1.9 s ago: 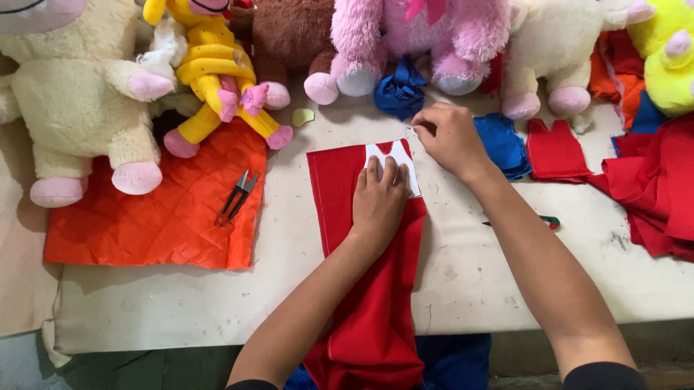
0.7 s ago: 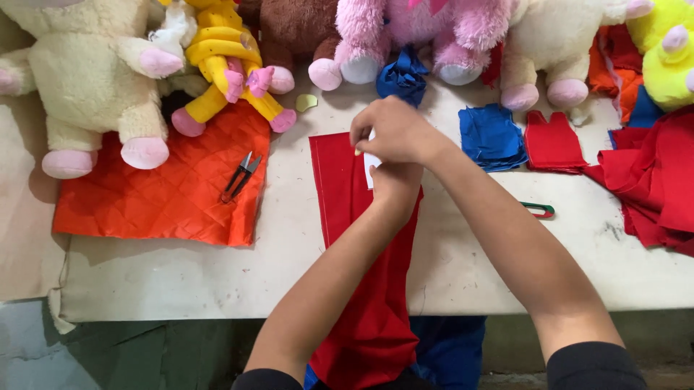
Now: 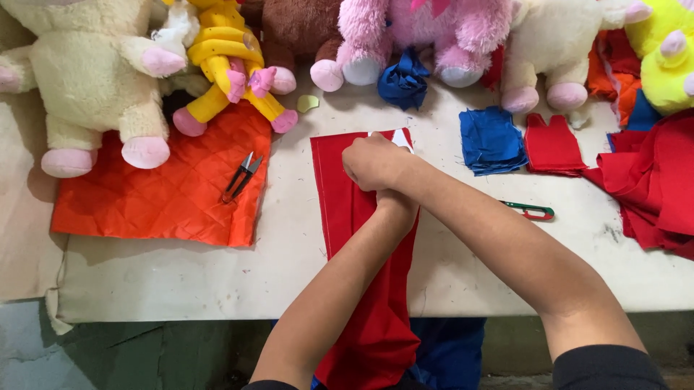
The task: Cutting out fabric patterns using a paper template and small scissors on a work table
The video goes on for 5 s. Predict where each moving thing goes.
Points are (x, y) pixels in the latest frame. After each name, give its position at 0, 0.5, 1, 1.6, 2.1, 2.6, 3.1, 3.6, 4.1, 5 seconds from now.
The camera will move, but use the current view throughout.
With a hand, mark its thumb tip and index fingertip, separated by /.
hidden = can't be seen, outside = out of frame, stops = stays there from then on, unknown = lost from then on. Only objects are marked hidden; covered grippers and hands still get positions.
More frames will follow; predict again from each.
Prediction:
white paper template: (399, 141) (399, 138) (371, 173) (373, 162) (386, 155) (397, 153) (351, 158) (341, 160) stops
left hand: (407, 173)/(409, 155) (404, 175)/(406, 158) (401, 174)/(401, 159) (398, 172)/(399, 159) (392, 179)/(397, 164) (390, 171)/(396, 151) (340, 178)/(352, 156) (364, 196)/(367, 176) stops
right hand: (365, 179)/(361, 184) (365, 173)/(362, 176) (366, 154)/(363, 156) (368, 141)/(364, 139) (379, 110)/(379, 111) (441, 128)/(441, 123) (433, 131)/(433, 127) stops

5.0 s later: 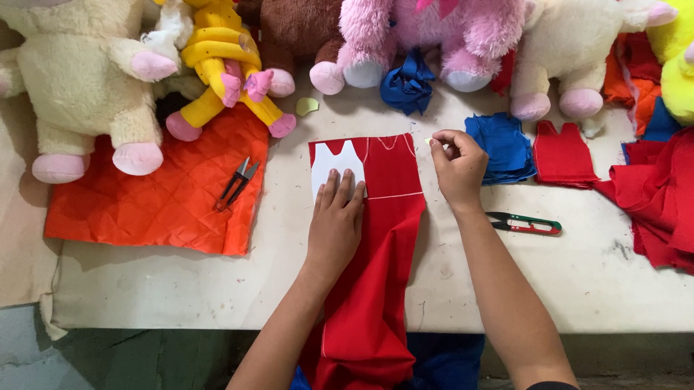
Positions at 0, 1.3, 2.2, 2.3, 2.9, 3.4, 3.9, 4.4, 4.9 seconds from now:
small pale yellow tailor's chalk: (428, 141) (429, 142) (390, 164) stops
right hand: (433, 142)/(433, 138) (435, 142)/(432, 137) (396, 163)/(392, 158) stops

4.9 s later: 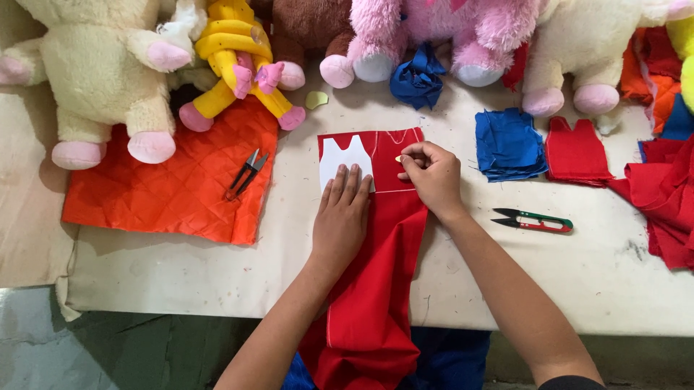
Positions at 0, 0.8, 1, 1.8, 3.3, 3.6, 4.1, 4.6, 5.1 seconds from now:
white paper template: (345, 164) (344, 163) (343, 163) (344, 161) (348, 160) (348, 159) (346, 158) (346, 158) (332, 175)
small pale yellow tailor's chalk: (398, 159) (373, 151) (375, 143) (380, 146) (375, 149) (372, 154) (365, 141) (360, 121) hidden
left hand: (367, 201)/(370, 178) (364, 200)/(370, 178) (364, 198)/(370, 177) (363, 191)/(370, 175) (362, 180)/(367, 155) (363, 179)/(367, 156) (363, 179)/(366, 155) (361, 179)/(366, 157) (365, 183)/(365, 169)
right hand: (405, 160)/(399, 154) (378, 148)/(373, 144) (385, 142)/(379, 137) (386, 147)/(382, 140) (382, 147)/(377, 142) (376, 150)/(372, 145) (369, 135)/(364, 133) (366, 116)/(359, 110) (321, 152)/(316, 155)

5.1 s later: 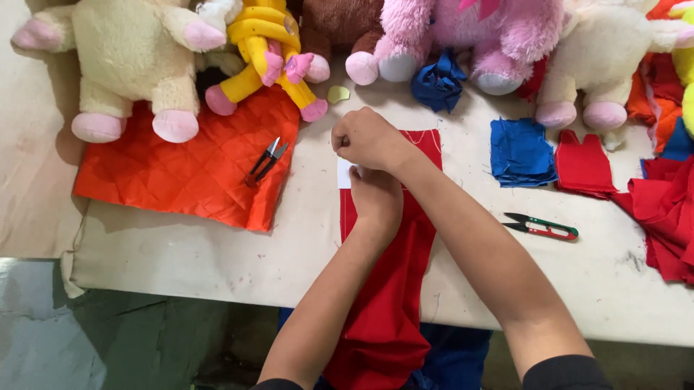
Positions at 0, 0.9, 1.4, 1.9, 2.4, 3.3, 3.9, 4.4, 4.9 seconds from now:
white paper template: (348, 171) (350, 164) (354, 158) (354, 161) (354, 158) (356, 156) (356, 156) (357, 155) (362, 157)
left hand: (380, 181)/(380, 167) (380, 189)/(380, 171) (378, 186)/(382, 154) (372, 191)/(373, 171) (369, 192)/(372, 164) (369, 185)/(379, 162) (369, 182)/(380, 161) (365, 185)/(377, 163) (371, 187)/(380, 156)
right hand: (342, 146)/(336, 150) (340, 133)/(339, 134) (352, 115)/(350, 115) (337, 139)/(335, 140) (341, 128)/(341, 130) (356, 130)/(359, 133) (361, 131)/(360, 132) (364, 138)/(361, 141) (381, 111)/(381, 110)

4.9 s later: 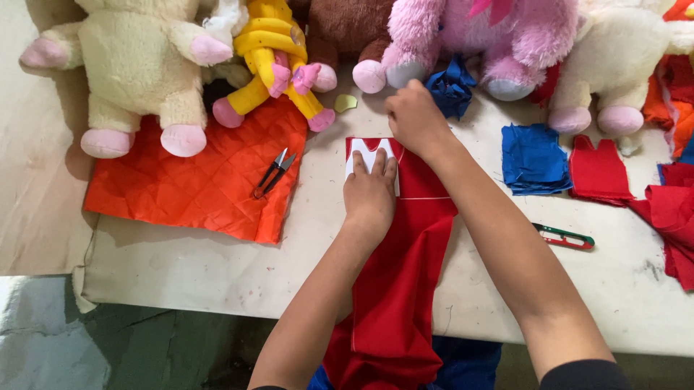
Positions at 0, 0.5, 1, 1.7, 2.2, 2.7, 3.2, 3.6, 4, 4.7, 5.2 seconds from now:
white paper template: (371, 165) (382, 177) (403, 242) (464, 246) (493, 265) (445, 165) (374, 128) (383, 128) (387, 136) (388, 177) (380, 169)
small pale yellow tailor's chalk: hidden (447, 152) (455, 149) (468, 147) (464, 147) (459, 150) (453, 152) (420, 153) (411, 151) (424, 149) (423, 148)
left hand: (380, 195)/(389, 163) (417, 206)/(404, 182) (428, 260)/(437, 255) (469, 246)/(465, 219) (504, 256)/(510, 253) (420, 156)/(425, 145) (354, 115)/(351, 100) (366, 125)/(382, 116) (386, 145)/(381, 116) (391, 185)/(388, 164) (387, 180)/(397, 161)
right hand: (389, 116)/(389, 115) (452, 151)/(451, 148) (460, 150)/(463, 144) (473, 149)/(469, 142) (473, 149)/(467, 143) (468, 149)/(467, 143) (455, 150)/(454, 144) (423, 150)/(417, 147) (415, 148)/(411, 145) (430, 145)/(427, 141) (427, 144)/(424, 142)

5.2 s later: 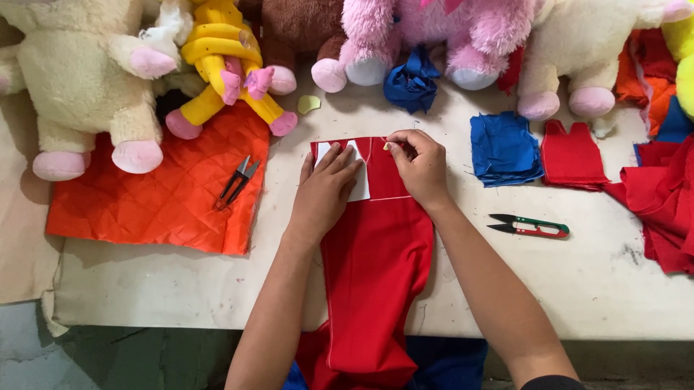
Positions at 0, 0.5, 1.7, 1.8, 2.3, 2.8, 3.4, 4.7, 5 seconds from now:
white paper template: (346, 171) (347, 170) (347, 170) (348, 171) (332, 172) (279, 155) (368, 179) (331, 114) (333, 115)
small pale yellow tailor's chalk: (387, 146) (368, 161) (388, 170) (411, 146) (417, 139) (430, 133) (371, 176) (337, 102) (334, 105)
left hand: (354, 182)/(363, 162) (363, 186)/(364, 161) (363, 187)/(363, 160) (363, 186)/(359, 154) (346, 182)/(317, 133) (263, 139)/(260, 128) (351, 156)/(352, 169) (405, 219)/(381, 179) (415, 238)/(393, 192)
right hand: (391, 142)/(387, 141) (373, 157)/(369, 153) (394, 168)/(389, 162) (414, 145)/(411, 139) (424, 135)/(419, 130) (433, 134)/(429, 129) (378, 170)/(376, 164) (344, 99)/(343, 95) (348, 108)/(354, 91)

